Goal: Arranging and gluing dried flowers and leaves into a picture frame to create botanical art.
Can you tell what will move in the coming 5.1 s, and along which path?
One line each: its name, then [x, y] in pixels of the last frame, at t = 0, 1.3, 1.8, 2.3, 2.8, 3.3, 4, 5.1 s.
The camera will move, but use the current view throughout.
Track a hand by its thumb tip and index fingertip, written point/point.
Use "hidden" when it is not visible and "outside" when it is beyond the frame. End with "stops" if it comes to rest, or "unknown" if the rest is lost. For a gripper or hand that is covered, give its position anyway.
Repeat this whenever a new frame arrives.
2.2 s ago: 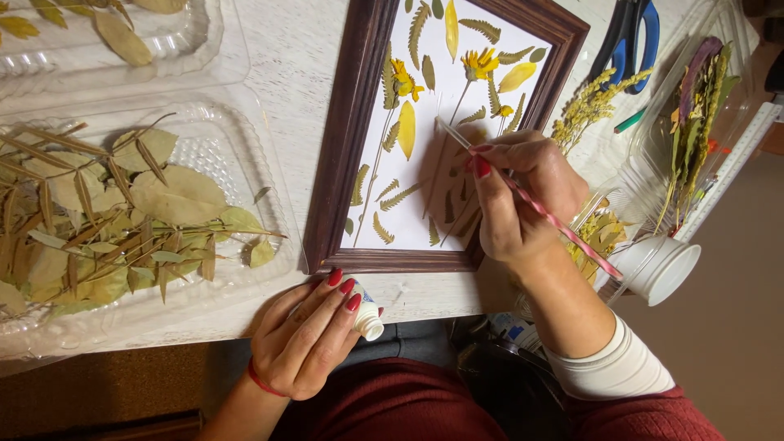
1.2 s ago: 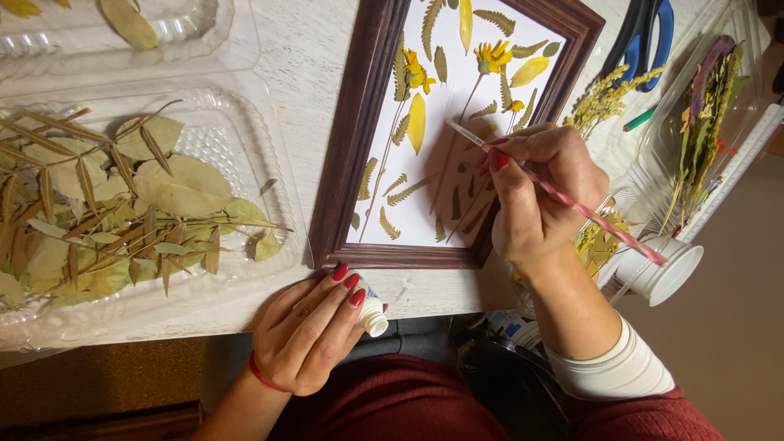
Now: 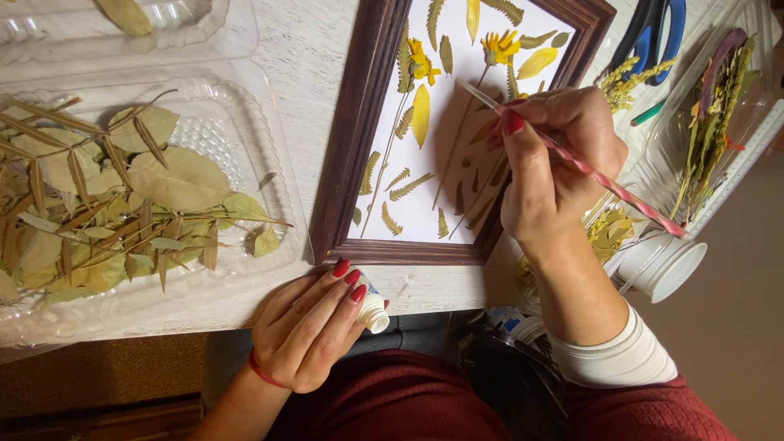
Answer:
pink patterned paintbrush: [572, 159] [580, 265] [516, 284] [520, 276] [523, 261] [531, 260] [531, 261] [662, 326]
small white glue bottle: [370, 306] [373, 300] [374, 296] [377, 295] [376, 293] [377, 291] [377, 290] outside
left hand: [360, 304]/[351, 289] [369, 298]/[360, 284] [367, 292]/[360, 278] [367, 288]/[362, 276] [368, 289]/[360, 275] [369, 289]/[361, 274] [375, 285]/[365, 272] [332, 427]/outside
right hand: [528, 110]/[532, 118] [535, 245]/[535, 236] [476, 257]/[489, 248] [479, 255]/[490, 248] [485, 242]/[492, 238] [486, 241]/[490, 237] [486, 239]/[491, 236] [648, 302]/[667, 296]

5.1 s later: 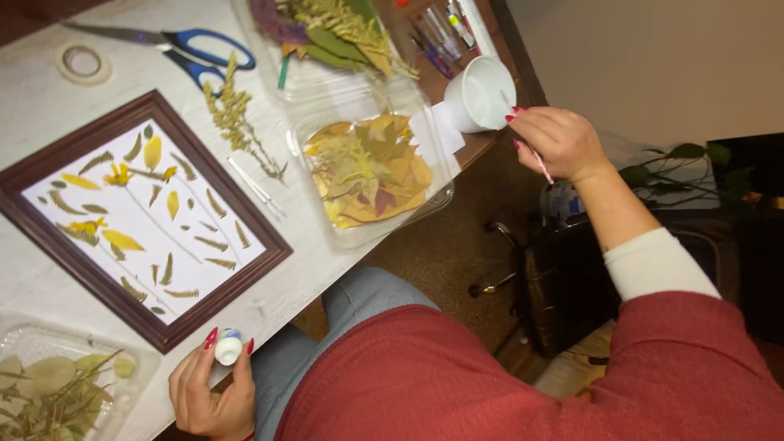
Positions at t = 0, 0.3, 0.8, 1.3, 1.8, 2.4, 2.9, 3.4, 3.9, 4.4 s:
pink patterned paintbrush: [529, 145] [543, 128] [540, 124] [530, 123] stops
small white glue bottle: [229, 347] [301, 290] [510, 32] [500, 20] outside outside stops
dried yellow-green flower sprig: [239, 123] [239, 123] [239, 123] [239, 123] [239, 123] [239, 123] outside outside [155, 36] [208, 69]
left hand: [247, 337]/[212, 341] [317, 286]/[283, 274] [508, 52]/[518, 12] [493, 21]/[500, 10] outside [176, 224]/[172, 200] [93, 224]/[90, 199] [93, 202]/[93, 182] [173, 160]/[179, 156] [187, 173]/[206, 182]
right hand: [522, 135]/[518, 116] [525, 141]/[527, 113] [518, 165]/[530, 102] [546, 209]/[569, 139] [563, 225]/[633, 162] [253, 54]/[270, 55] [287, 50]/[316, 39] [296, 34]/[306, 43] [191, 116]/[188, 120] [189, 139]/[183, 133]

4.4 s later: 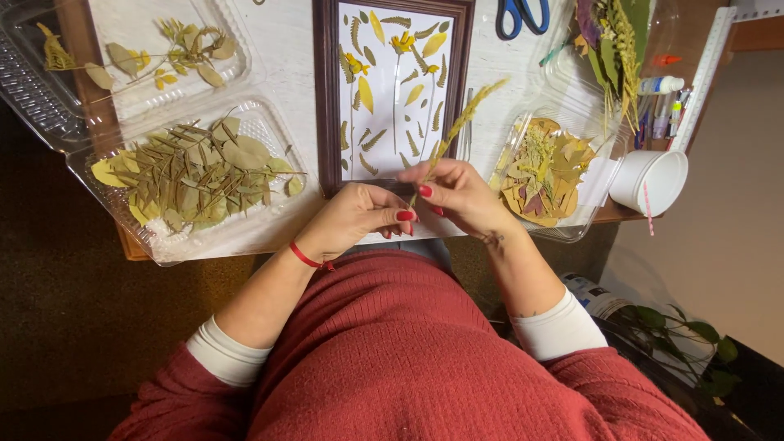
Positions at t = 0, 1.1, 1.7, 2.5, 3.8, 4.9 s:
dried yellow-green flower sprig: [451, 137] [407, 82] [408, 80] [393, 79] [381, 89] [358, 99]
left hand: [404, 211]/[410, 218] [390, 199]/[385, 177] [403, 209]/[392, 162] [404, 209]/[391, 162] [403, 215]/[390, 161] [404, 219]/[388, 169]
right hand: [421, 188]/[410, 178] [403, 140]/[408, 146] [404, 143]/[408, 145] [397, 149]/[421, 138] [411, 47]/[416, 52] [393, 66]/[400, 50]

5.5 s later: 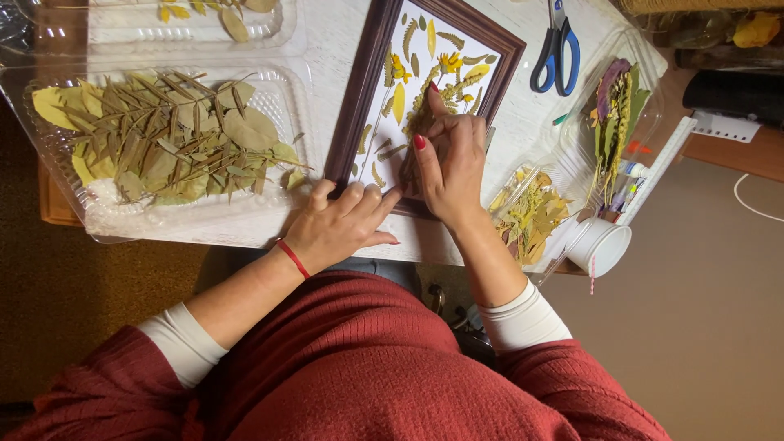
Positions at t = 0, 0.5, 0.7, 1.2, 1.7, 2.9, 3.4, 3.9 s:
right hand: [418, 137]/[434, 129] [393, 147]/[423, 124] [383, 158]/[421, 125] [379, 160]/[420, 94] [407, 138]/[434, 92] [386, 159]/[417, 127] [399, 163]/[423, 135] [392, 165]/[419, 114]

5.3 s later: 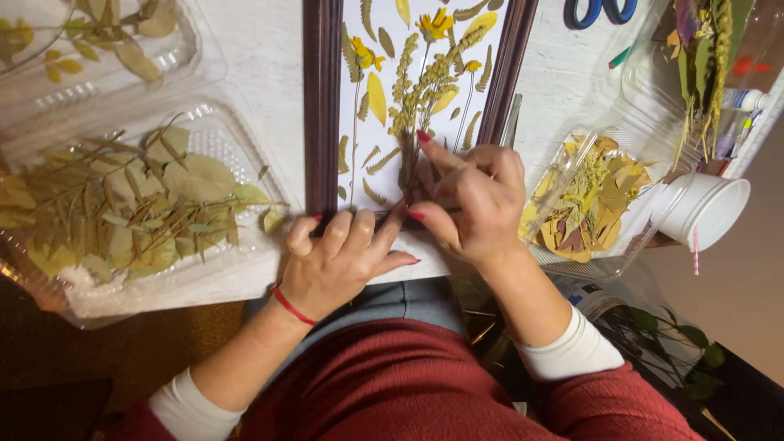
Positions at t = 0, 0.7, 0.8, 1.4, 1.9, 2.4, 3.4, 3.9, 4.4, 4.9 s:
curved metal tweezers: [511, 121] [511, 121] [511, 121] [511, 121] [511, 121] [511, 121] [511, 121] [511, 121] [560, 124] [602, 79]
left hand: [414, 253]/[394, 208] [412, 249]/[399, 197] [410, 250]/[399, 197] [412, 250]/[399, 199] [414, 257]/[391, 200] [446, 213]/[425, 114] [446, 220]/[418, 116] [440, 243]/[416, 151] [451, 241]/[428, 144] [439, 227]/[417, 167]
right hand: [403, 210]/[444, 190] [387, 228]/[425, 193] [391, 228]/[429, 193] [401, 268]/[437, 232] [403, 268]/[433, 234] [440, 238]/[459, 215] [427, 180]/[451, 168] [539, 138]/[553, 137] [569, 127]/[560, 125] [593, 82]/[592, 66]

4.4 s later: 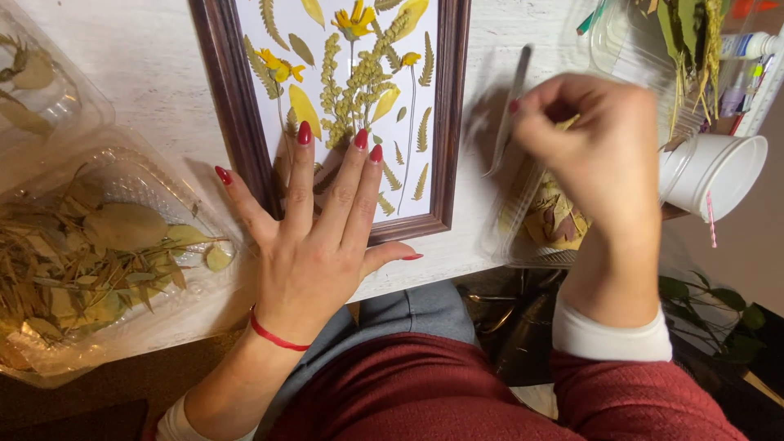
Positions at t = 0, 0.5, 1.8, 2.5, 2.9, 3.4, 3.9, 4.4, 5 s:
curved metal tweezers: [511, 110] [542, 53] [450, 50] [432, 41] [431, 41] [464, 42] [450, 38] [442, 40] [475, 59]
left hand: [414, 253]/[367, 154] [397, 241]/[360, 180] [440, 233]/[401, 126] [439, 231]/[394, 126] [434, 234]/[396, 129] [437, 237]/[396, 131] [455, 218]/[419, 98] [455, 214]/[414, 100] [415, 260]/[356, 154]
right hand: [530, 108]/[523, 106] [544, 53]/[540, 34] [455, 27]/[469, 26] outside outside/[450, 2] [488, 1]/[496, 8] [475, 3]/outside [463, 4]/outside [486, 27]/[504, 27]

